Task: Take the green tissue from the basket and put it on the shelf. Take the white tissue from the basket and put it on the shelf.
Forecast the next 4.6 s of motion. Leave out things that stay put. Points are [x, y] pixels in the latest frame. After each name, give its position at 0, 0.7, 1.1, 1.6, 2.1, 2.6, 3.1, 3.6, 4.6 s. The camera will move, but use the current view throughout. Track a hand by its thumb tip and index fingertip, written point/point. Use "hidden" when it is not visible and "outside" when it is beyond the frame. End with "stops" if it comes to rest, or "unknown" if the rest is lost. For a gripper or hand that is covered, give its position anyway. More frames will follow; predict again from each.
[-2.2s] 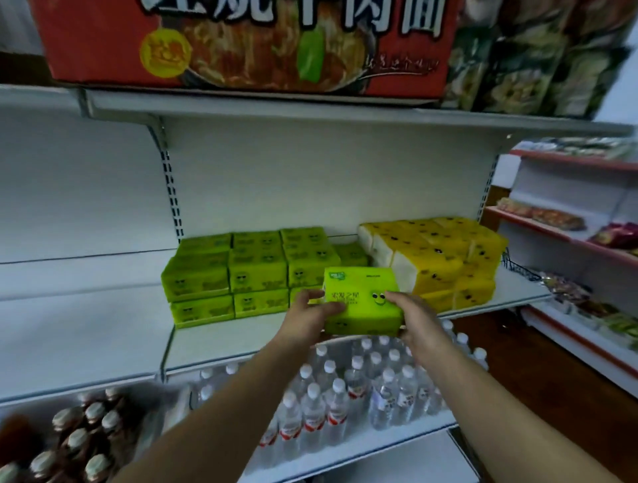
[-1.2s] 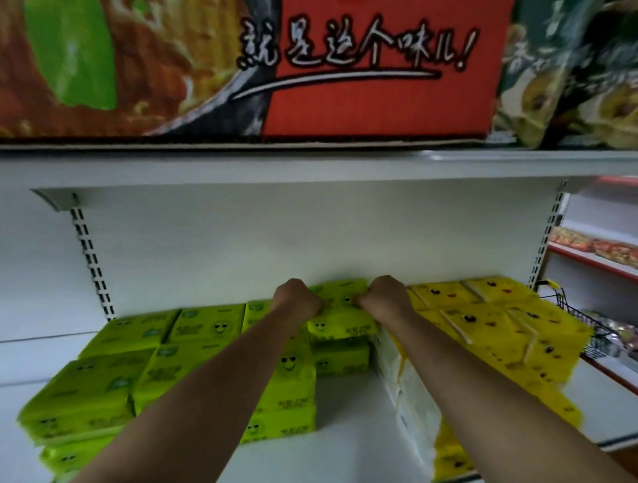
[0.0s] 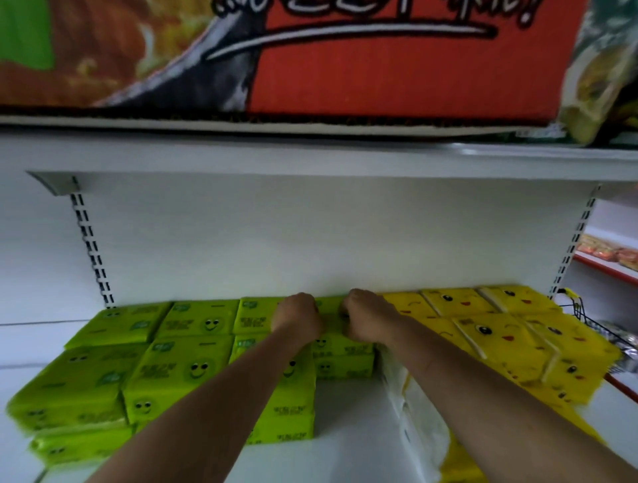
left hand: [314, 319]/[312, 312] [277, 308]/[279, 296] outside unknown
right hand: [352, 322]/[349, 315] [337, 325]/[335, 300] outside unknown

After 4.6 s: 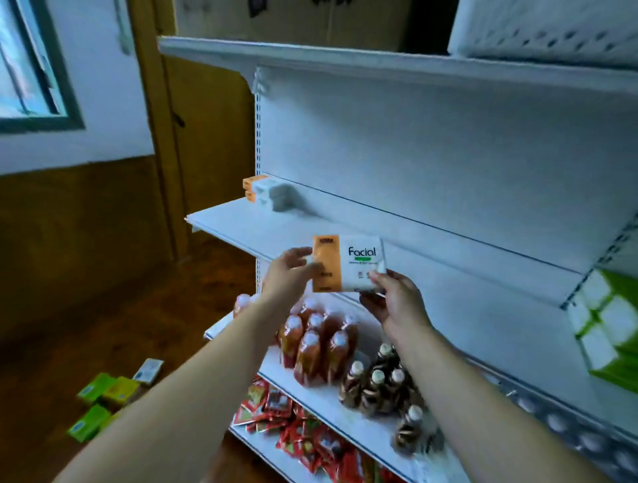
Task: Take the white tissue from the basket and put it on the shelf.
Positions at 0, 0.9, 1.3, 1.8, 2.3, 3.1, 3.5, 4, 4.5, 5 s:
white and orange tissue pack: [348, 263] [295, 223] [293, 207] [291, 205] [282, 203] stops
white and orange tissue pack: outside outside outside outside outside outside outside outside outside [56, 445]
left hand: [327, 266]/[316, 253] [279, 223]/[276, 223] [273, 209]/[274, 207] [269, 208]/[273, 209] [222, 231]/[221, 230] outside outside outside outside outside/[33, 465]
right hand: [367, 276]/[371, 270] [302, 231]/[305, 233] [298, 215]/[302, 218] [302, 208]/[306, 212] [248, 219]/[249, 218] outside outside outside outside [79, 457]/[74, 430]

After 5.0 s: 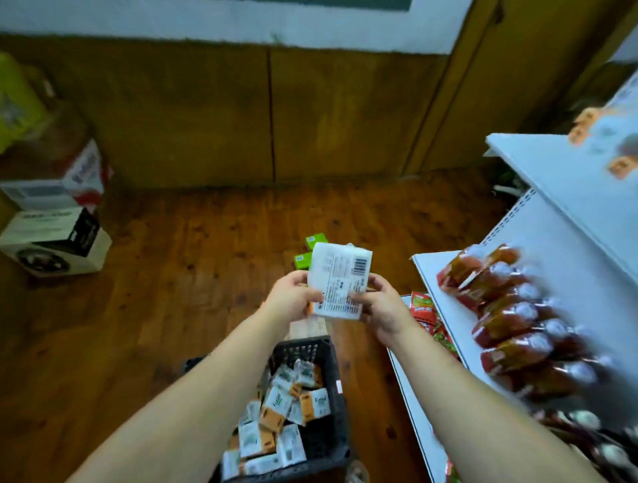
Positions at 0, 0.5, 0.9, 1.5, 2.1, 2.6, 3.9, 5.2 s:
white and orange tissue pack: [339, 281] [598, 192] outside outside outside outside hidden hidden
white and orange tissue pack: [276, 407] [276, 407] [276, 407] [276, 407] [276, 407] [276, 407] [276, 407] [241, 366]
left hand: [320, 301]/[324, 283] [550, 198]/[567, 175] outside outside outside outside [146, 292]/[147, 288] [232, 375]/[227, 372]
right hand: [347, 299]/[351, 279] [602, 225]/[619, 201] outside outside outside outside [204, 278]/[201, 277] [240, 365]/[245, 357]

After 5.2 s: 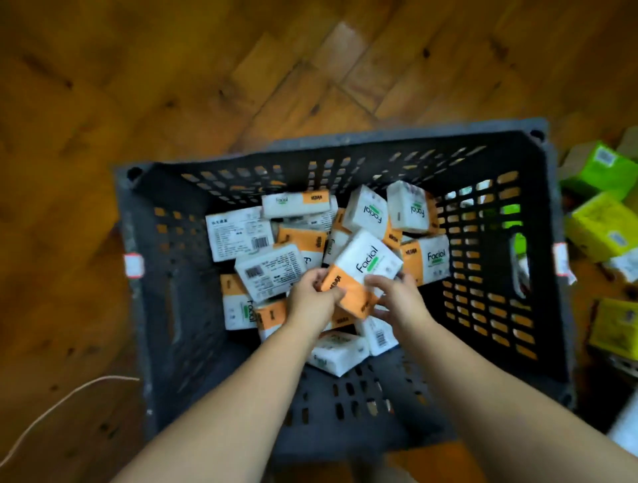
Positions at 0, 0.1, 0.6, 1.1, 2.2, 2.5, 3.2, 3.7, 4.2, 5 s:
white and orange tissue pack: [361, 272] [370, 281] hidden hidden hidden hidden hidden hidden hidden hidden
right hand: [364, 280]/[379, 266] [387, 277]/[414, 250] unknown

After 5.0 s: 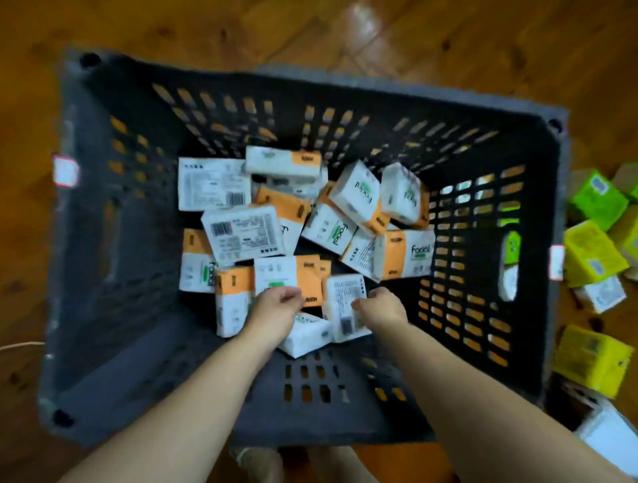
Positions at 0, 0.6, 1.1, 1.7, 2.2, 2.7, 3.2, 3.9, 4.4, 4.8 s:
white and orange tissue pack: [346, 307] [366, 310] hidden hidden hidden hidden hidden hidden hidden hidden
left hand: [301, 298]/[304, 293] [336, 309]/[338, 292] unknown
right hand: [358, 300]/[367, 296] [374, 314]/[374, 297] unknown

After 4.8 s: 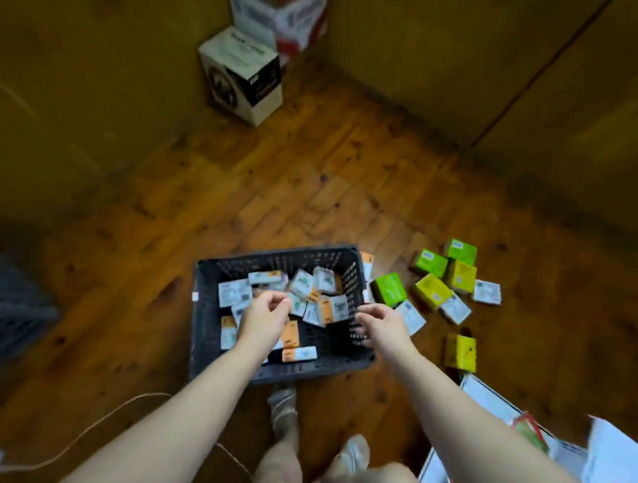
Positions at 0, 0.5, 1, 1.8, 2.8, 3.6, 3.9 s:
white and orange tissue pack: [299, 354] [299, 349] [327, 326] hidden hidden hidden hidden
left hand: [288, 301]/[293, 303] [288, 344]/[287, 350] [310, 333]/[309, 326] unknown
right hand: [356, 319]/[355, 317] [312, 345]/[318, 342] [337, 328]/[343, 321] unknown

